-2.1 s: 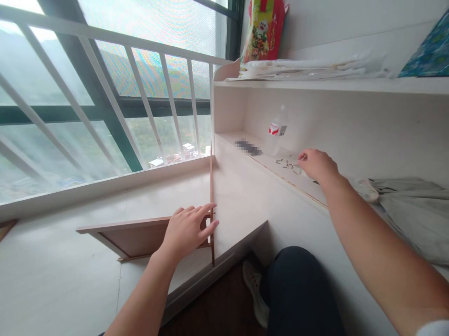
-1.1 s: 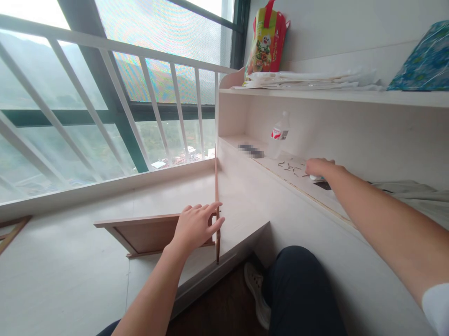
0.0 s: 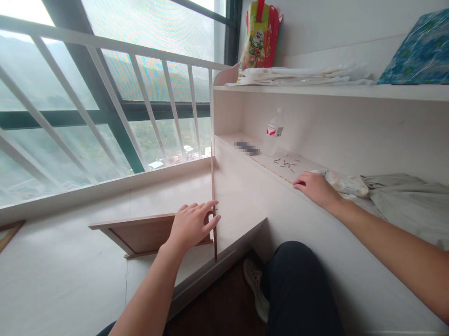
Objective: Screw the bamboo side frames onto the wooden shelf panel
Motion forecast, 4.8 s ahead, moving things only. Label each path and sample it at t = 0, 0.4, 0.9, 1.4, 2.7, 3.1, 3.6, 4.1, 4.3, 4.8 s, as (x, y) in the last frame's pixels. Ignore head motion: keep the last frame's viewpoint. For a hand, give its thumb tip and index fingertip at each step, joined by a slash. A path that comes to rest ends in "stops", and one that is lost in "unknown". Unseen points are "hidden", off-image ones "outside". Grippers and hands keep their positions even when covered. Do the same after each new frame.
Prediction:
small L-shaped metal hex key: hidden (281, 189) (226, 211) stops
right hand: (294, 184)/(294, 188) (278, 189)/(274, 190) (222, 210)/(223, 212) (221, 211)/(222, 213) (223, 202)/(223, 208) (232, 197)/(223, 208) (235, 215)/(230, 211) (233, 215)/(230, 213) (232, 213)/(230, 213) (231, 205)/(229, 213)

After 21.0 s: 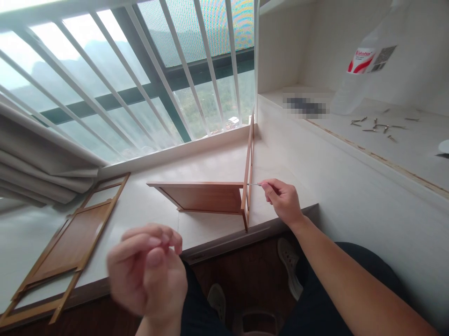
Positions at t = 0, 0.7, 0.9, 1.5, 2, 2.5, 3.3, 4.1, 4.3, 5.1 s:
left hand: (160, 242)/(164, 234) (186, 218)/(187, 221) (187, 217)/(187, 219) (190, 218)/(190, 222) stops

